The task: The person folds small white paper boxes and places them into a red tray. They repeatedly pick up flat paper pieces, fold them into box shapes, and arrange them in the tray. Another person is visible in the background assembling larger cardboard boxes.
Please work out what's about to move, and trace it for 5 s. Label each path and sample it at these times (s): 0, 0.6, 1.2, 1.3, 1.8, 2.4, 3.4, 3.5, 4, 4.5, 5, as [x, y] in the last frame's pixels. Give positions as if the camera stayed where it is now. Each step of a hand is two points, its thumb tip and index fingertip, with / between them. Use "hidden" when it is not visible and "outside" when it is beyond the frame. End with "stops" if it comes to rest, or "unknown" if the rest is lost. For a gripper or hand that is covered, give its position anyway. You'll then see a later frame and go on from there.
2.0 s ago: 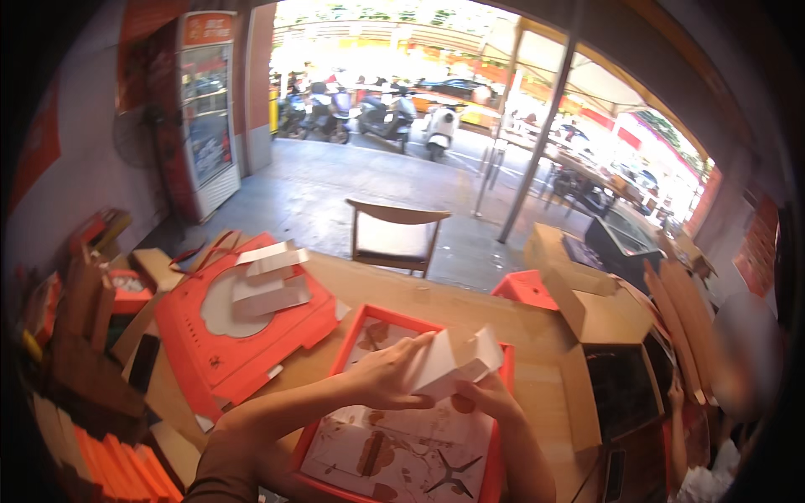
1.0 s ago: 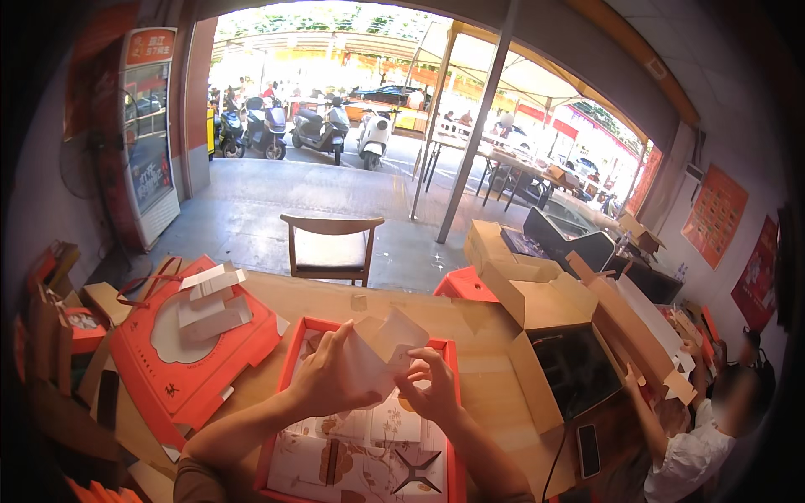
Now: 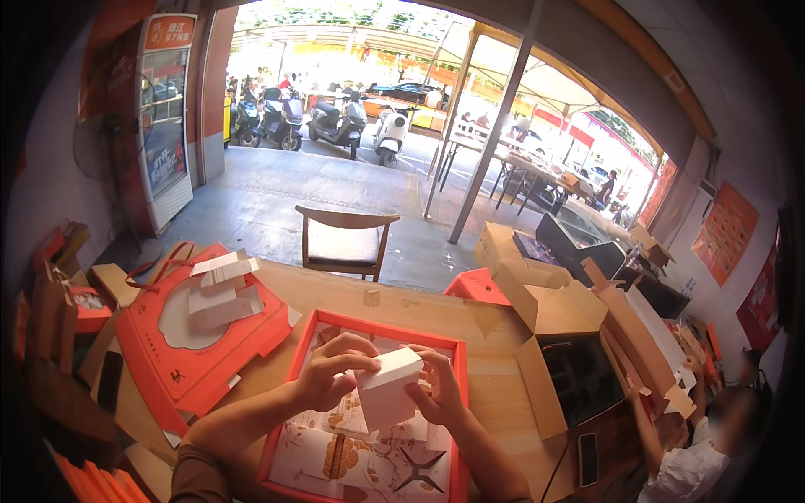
small white paper box with round gold emblem: [389, 389] [397, 400] [395, 404] [394, 404] [392, 412] [412, 389] [386, 387] [386, 387] [384, 393] [386, 391] [378, 397]
left hand: [367, 383]/[374, 365] [367, 367]/[384, 363] [377, 375]/[387, 368] [376, 377]/[387, 369] [379, 379]/[387, 372] [366, 391]/[397, 368] [376, 376]/[377, 357] [375, 369]/[380, 358] [375, 372]/[382, 360] [373, 375]/[389, 365] [374, 380]/[377, 375]
right hand: [404, 385]/[412, 354] [406, 380]/[414, 339] [403, 382]/[401, 350] [404, 381]/[400, 352] [395, 390]/[388, 362] [424, 352]/[412, 349] [391, 385]/[395, 358] [393, 388]/[405, 350] [390, 393]/[400, 346] [394, 392]/[401, 353] [383, 408]/[391, 364]

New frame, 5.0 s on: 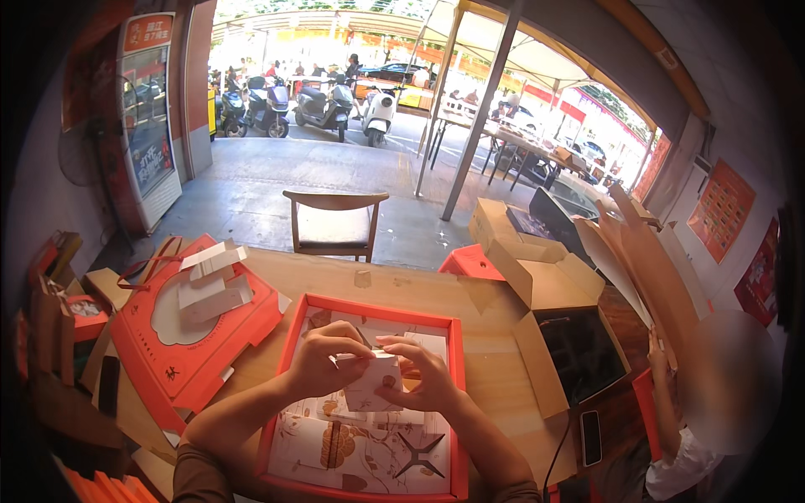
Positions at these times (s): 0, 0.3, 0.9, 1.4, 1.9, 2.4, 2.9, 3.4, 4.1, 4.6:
small white paper box with round gold emblem: [372, 381] [371, 384] [379, 367] [361, 348] [360, 342] [373, 353] [372, 326] [327, 284] [346, 352] [425, 453]
left hand: [367, 364]/[370, 359] [365, 368]/[361, 363] [367, 372]/[381, 349] [336, 338]/[347, 318] [359, 380]/[346, 301] [372, 381]/[364, 312] [353, 352]/[351, 295] [303, 302]/[307, 246] [335, 343]/[343, 314] [424, 449]/[449, 422]
right hand: [379, 393]/[384, 347] [373, 394]/[380, 351] [386, 367]/[393, 342] [372, 391]/[394, 313] [365, 376]/[389, 303] [382, 381]/[399, 314] [386, 367]/[416, 312] [488, 304]/[494, 287] [455, 334]/[454, 313] [448, 327]/[449, 309]

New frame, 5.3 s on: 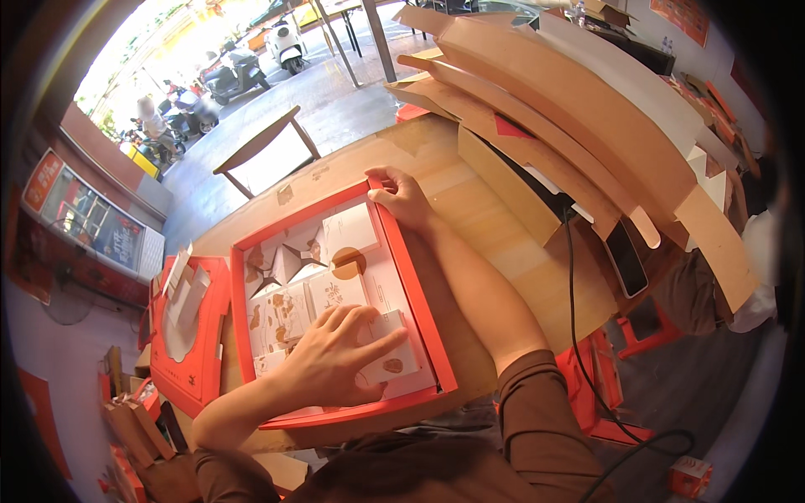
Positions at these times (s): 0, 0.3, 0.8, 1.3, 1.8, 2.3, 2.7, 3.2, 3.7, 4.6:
left hand: [379, 378]/[406, 334] [385, 382]/[410, 335] [384, 381]/[412, 328] [388, 382]/[414, 341] [386, 382]/[418, 350] [380, 383]/[408, 333] [383, 378]/[398, 327] [387, 378]/[418, 317] [388, 377]/[406, 321] [392, 384]/[404, 322]
right hand: [371, 193]/[367, 174] [370, 194]/[366, 175] [371, 195]/[367, 176] [369, 194]/[364, 175] [375, 198]/[369, 179] [377, 194]/[373, 176] [379, 194]/[373, 175] [382, 190]/[375, 173] [380, 191]/[374, 175] [391, 186]/[385, 170]

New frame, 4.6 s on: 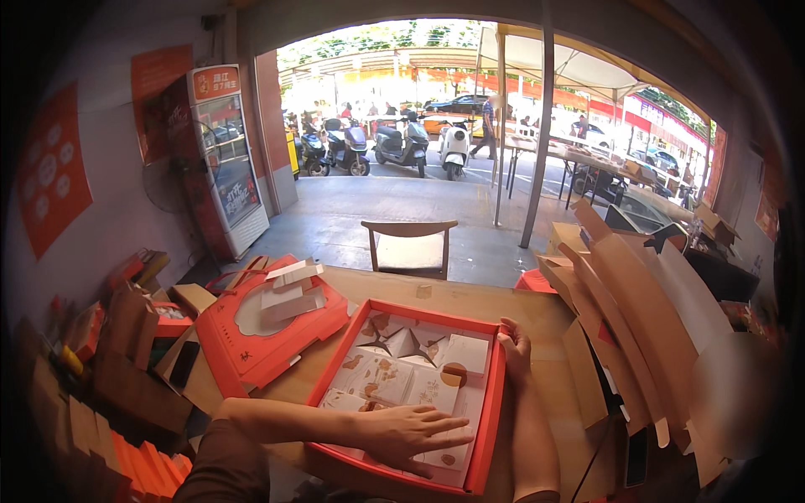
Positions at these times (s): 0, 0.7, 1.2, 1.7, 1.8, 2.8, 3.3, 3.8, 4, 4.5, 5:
small white paper box with gold floral print: [294, 273] [294, 273] [288, 276] [295, 277] [295, 277] [381, 302] [398, 354] [404, 358] [397, 351] [396, 348] [393, 365]
left hand: [429, 469]/[471, 431] [290, 318]/[274, 289] [290, 294]/[282, 279] [289, 288]/[291, 266] [286, 293]/[288, 270] [384, 358]/[349, 278] [385, 364]/[391, 318] [381, 350]/[392, 331] [383, 344]/[368, 285] [382, 351]/[395, 318] [387, 353]/[403, 331]
right hand: [500, 335]/[501, 320] [505, 329]/[503, 318] [506, 326]/[500, 316] [511, 327]/[505, 317] [510, 327]/[505, 317] [379, 391]/[413, 319] [414, 368]/[432, 310] [427, 373]/[430, 332] [425, 374]/[429, 336] [423, 381]/[427, 346] [417, 377]/[427, 326]

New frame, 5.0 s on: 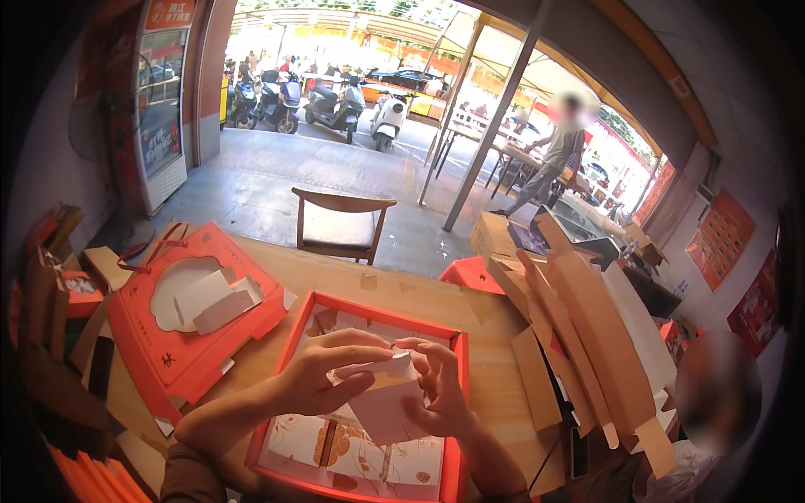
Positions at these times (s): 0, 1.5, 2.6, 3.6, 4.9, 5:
small white paper box with gold floral print: [386, 400] [387, 366] [382, 382] [396, 352] [389, 337] [392, 336]
left hand: [369, 380]/[395, 358] [370, 377]/[378, 340] [381, 397]/[409, 369] [367, 379]/[376, 360] [350, 353]/[364, 292] [349, 355]/[366, 297]
right hand: [400, 402]/[413, 345] [396, 382]/[401, 345] [386, 393]/[404, 342] [393, 391]/[428, 327] [401, 369]/[426, 316] [400, 369]/[429, 311]

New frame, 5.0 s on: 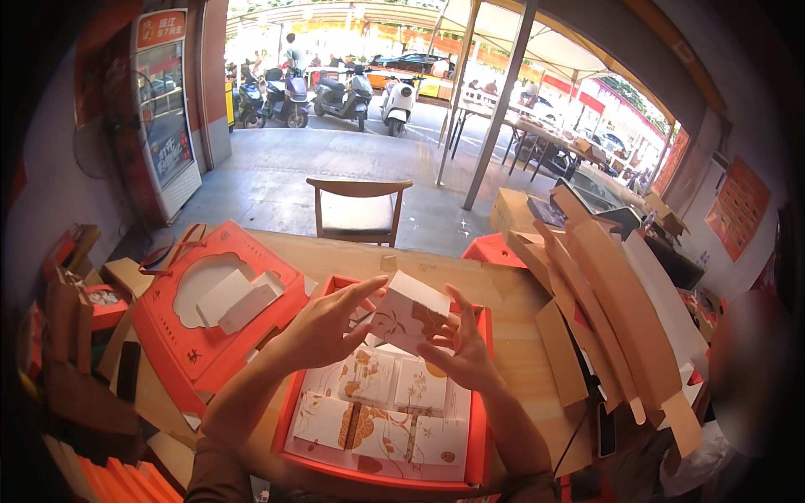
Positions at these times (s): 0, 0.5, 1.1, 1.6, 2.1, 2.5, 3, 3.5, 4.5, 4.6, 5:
small white paper box with gold floral print: [410, 314] [397, 329] [357, 297] [351, 315] stops
left hand: [369, 337]/[381, 276] [368, 358]/[397, 295] [347, 326]/[362, 267] [336, 333]/[366, 300] [339, 336]/[367, 304] [342, 338]/[371, 303] [329, 303]/[331, 298] [337, 303]/[324, 307] [342, 339]/[365, 286] [342, 337]/[368, 288] [347, 337]/[375, 303]
right hand: [420, 348]/[447, 288] [424, 338]/[419, 304] [452, 317]/[464, 293] [442, 333]/[452, 311] stops

